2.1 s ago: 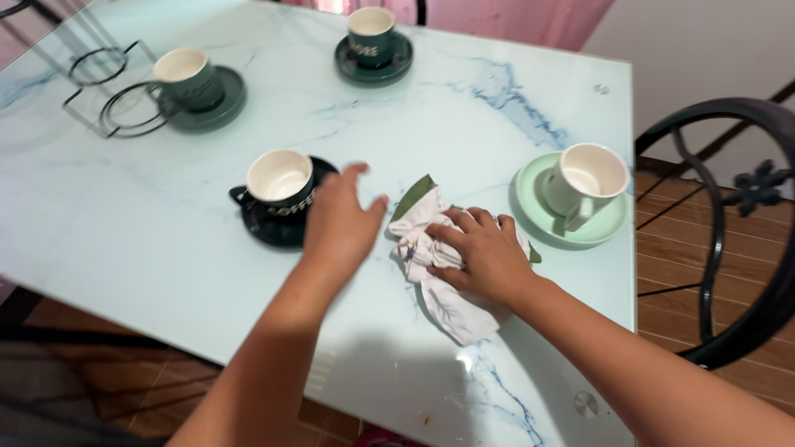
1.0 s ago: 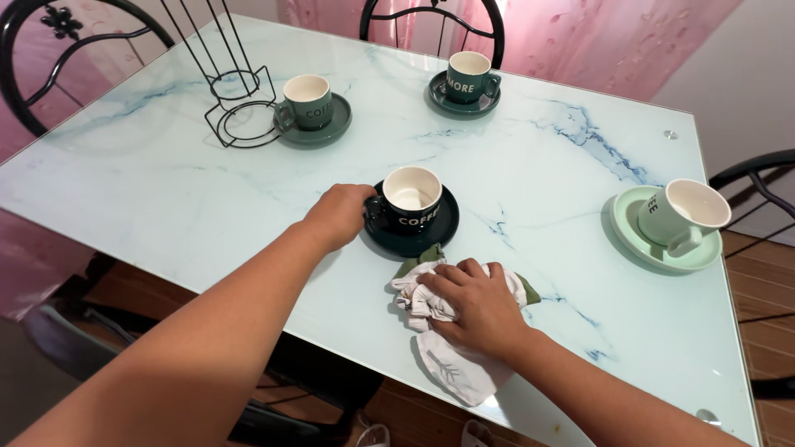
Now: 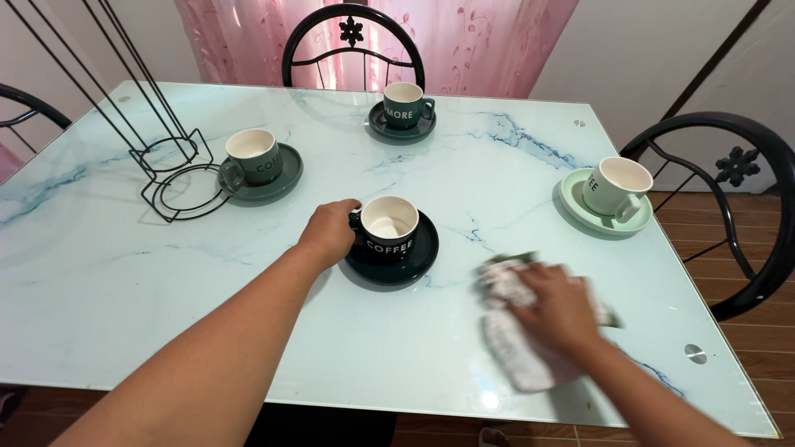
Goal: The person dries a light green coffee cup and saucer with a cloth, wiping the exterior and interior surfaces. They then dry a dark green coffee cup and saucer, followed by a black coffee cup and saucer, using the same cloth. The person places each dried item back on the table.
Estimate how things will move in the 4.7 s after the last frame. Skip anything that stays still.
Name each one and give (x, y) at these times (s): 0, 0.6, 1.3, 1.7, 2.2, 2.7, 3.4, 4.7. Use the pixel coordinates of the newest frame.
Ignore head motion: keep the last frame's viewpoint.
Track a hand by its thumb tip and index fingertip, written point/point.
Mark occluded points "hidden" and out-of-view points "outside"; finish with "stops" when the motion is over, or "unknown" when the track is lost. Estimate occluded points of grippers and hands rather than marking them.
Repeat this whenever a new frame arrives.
white patterned cloth with green trim: (528, 323) (450, 351) (735, 363) (462, 360) (483, 315) (565, 360) (480, 344) (491, 270)
left hand: (342, 232)/(357, 208) (337, 245)/(343, 199) (338, 248)/(342, 245) (340, 252)/(343, 240) (340, 240)/(332, 223) (347, 216)/(347, 185) (354, 220)/(362, 188) (444, 240)/(428, 187)
right hand: (506, 306)/(513, 269) (425, 340)/(430, 290) (748, 328)/(778, 325) (431, 360)/(431, 310) (463, 313)/(459, 267) (560, 353)/(561, 322) (469, 360)/(457, 308) (512, 196)/(504, 204)

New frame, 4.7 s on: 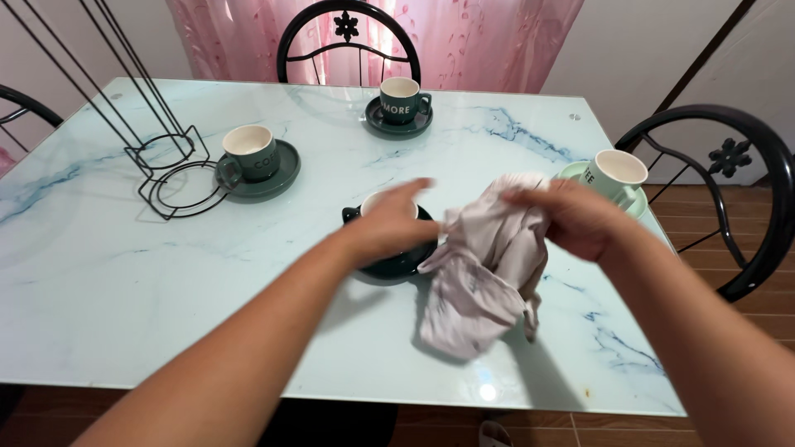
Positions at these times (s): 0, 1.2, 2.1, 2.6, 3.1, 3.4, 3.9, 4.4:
black COFFEE cup: (373, 209) (373, 209) (373, 209) (385, 224) (379, 217) (407, 225) (439, 191) (435, 191)
white patterned cloth with green trim: (487, 266) (518, 253) (500, 271) (493, 268) (490, 262) (495, 266) (483, 274) (479, 271)
left hand: (441, 237)/(424, 184) (492, 170)/(472, 135) (323, 248)/(327, 234) (356, 232)/(352, 212) (373, 210)/(364, 227) (412, 203)/(412, 231) (418, 174)/(413, 207) (418, 183)/(417, 212)
right hand: (508, 192)/(499, 200) (492, 200)/(478, 174) (501, 188)/(494, 190) (500, 199)/(490, 203) (510, 192)/(522, 181) (430, 209)/(424, 172) (495, 170)/(477, 173) (494, 183)/(478, 180)

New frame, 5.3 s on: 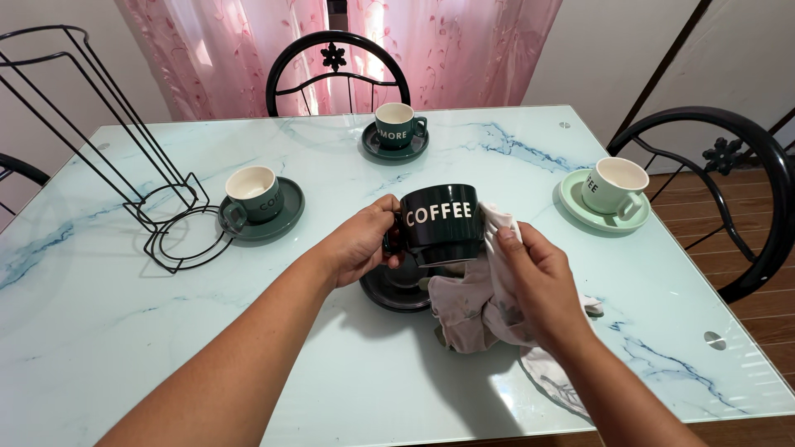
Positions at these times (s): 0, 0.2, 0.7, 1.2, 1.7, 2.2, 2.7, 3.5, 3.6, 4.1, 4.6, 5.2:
black COFFEE cup: (441, 223) (438, 229) (460, 235) (477, 227) (499, 219) (471, 209) (458, 193) (444, 203) (430, 204) (381, 241) (410, 258) (474, 252)
white patterned cloth with green trim: (494, 300) (493, 307) (485, 319) (499, 313) (518, 329) (509, 327) (503, 326) (513, 327) (525, 317) (538, 308) (537, 311) (524, 323)
left hand: (398, 219)/(407, 220) (393, 223)/(404, 224) (436, 242)/(453, 257) (452, 242)/(449, 247) (460, 247)/(464, 247) (443, 238)/(448, 238) (429, 224)/(434, 224) (415, 230)/(438, 234) (400, 230)/(420, 235) (341, 258)/(347, 250) (398, 253)/(402, 249) (417, 255)/(426, 264)
right hand: (504, 233)/(482, 231) (494, 244)/(477, 238) (485, 258)/(500, 255) (530, 216)/(520, 222) (528, 222)/(499, 236) (513, 216)/(513, 229) (495, 217)/(492, 228) (491, 220)/(495, 227) (509, 218)/(521, 215) (515, 296)/(506, 260) (429, 232)/(418, 218) (490, 185)/(467, 204)

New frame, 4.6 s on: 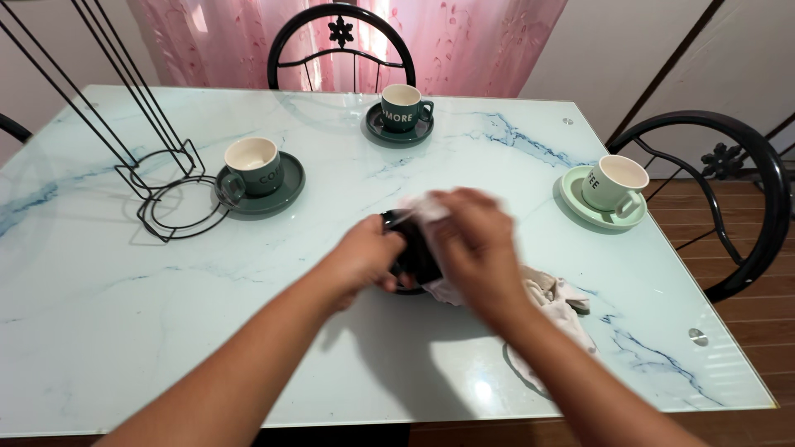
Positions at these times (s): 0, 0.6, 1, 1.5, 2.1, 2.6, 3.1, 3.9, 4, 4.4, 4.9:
black COFFEE cup: (412, 246) (479, 243) (474, 252) (423, 273) (436, 254) (498, 224) (454, 215) (442, 218) (449, 220) (440, 219) (438, 260)
white patterned cloth with green trim: (542, 304) (525, 316) (508, 330) (493, 341) (484, 324) (512, 312) (483, 313) (485, 310) (491, 308) (495, 302) (470, 332)
left hand: (401, 240)/(405, 236) (422, 243)/(431, 252) (422, 254)/(434, 264) (419, 256)/(440, 267) (427, 243)/(438, 254) (458, 257)/(486, 244) (409, 236)/(424, 212) (400, 242)/(419, 221) (407, 245)/(427, 222) (402, 243)/(421, 223) (431, 263)/(449, 274)
right hand: (438, 220)/(428, 205) (500, 178)/(475, 195) (486, 183)/(469, 201) (419, 239)/(416, 224) (453, 212)/(449, 199) (528, 182)/(499, 194) (514, 224)/(493, 230) (522, 242)/(496, 240) (527, 236)/(499, 231) (534, 225)/(507, 223) (460, 237)/(457, 211)

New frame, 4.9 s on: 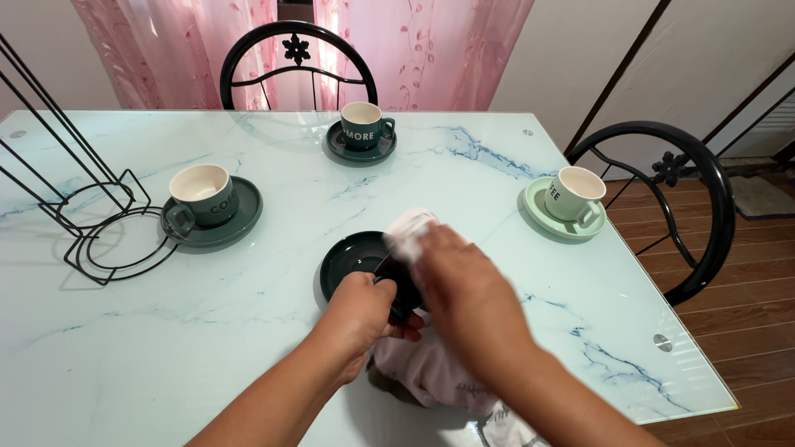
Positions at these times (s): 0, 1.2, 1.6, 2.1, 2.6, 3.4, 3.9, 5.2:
black COFFEE cup: (402, 281) (452, 267) (481, 242) (448, 229) (434, 238) (459, 274) (450, 279) (448, 245)
white patterned cloth with green trim: (435, 360) (485, 335) (489, 332) (476, 335) (481, 332) (493, 347) (495, 362) (481, 342)
left hand: (394, 284)/(415, 294) (430, 273)/(446, 286) (435, 248)/(451, 238) (401, 238)/(409, 210) (386, 222)/(397, 209) (437, 227)/(433, 223) (440, 227)/(448, 233) (453, 192)/(454, 206)
right hand: (422, 259)/(418, 231) (476, 222)/(466, 204) (514, 214)/(491, 218) (504, 244)/(479, 249) (532, 223)/(502, 230) (480, 298)/(457, 278) (467, 256)/(485, 242) (471, 307)/(448, 283)

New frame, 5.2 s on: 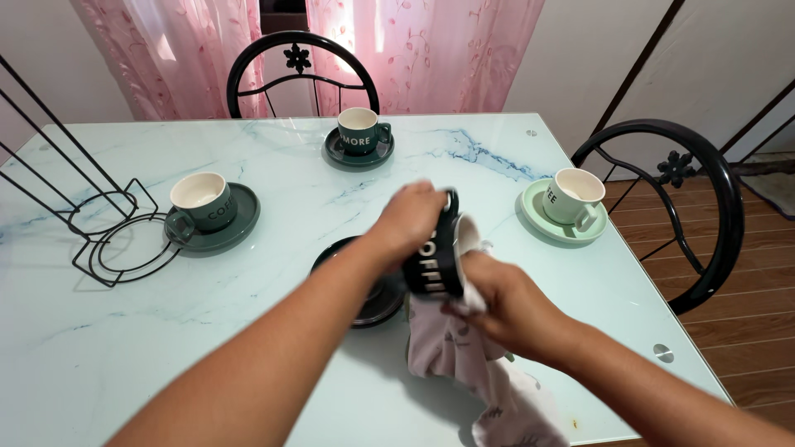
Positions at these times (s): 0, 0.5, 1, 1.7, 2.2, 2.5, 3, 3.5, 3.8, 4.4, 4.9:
black COFFEE cup: (440, 253) (443, 262) (472, 246) (476, 246) (460, 237) (475, 235) (500, 247) (505, 275) (496, 252) (463, 254) (490, 250)
white patterned cloth with green trim: (467, 350) (478, 365) (469, 357) (470, 354) (481, 342) (483, 350) (505, 351) (521, 353) (517, 326) (492, 324) (510, 328)
left hand: (443, 201)/(445, 215) (441, 206)/(439, 216) (460, 206)/(450, 205) (466, 209)/(458, 213) (430, 180)/(464, 247) (471, 193)/(465, 220) (506, 297)/(487, 192) (457, 272)/(456, 287) (442, 264)/(462, 257) (460, 262)/(472, 242) (468, 267)/(479, 250)
right hand: (458, 316)/(434, 292) (453, 310)/(440, 291) (464, 300)/(452, 276) (461, 284)/(449, 270) (481, 289)/(462, 258) (481, 296)/(458, 261) (545, 235)/(512, 237) (562, 274)/(525, 262) (541, 211)/(518, 220) (498, 235)/(492, 204) (542, 214)/(519, 207)

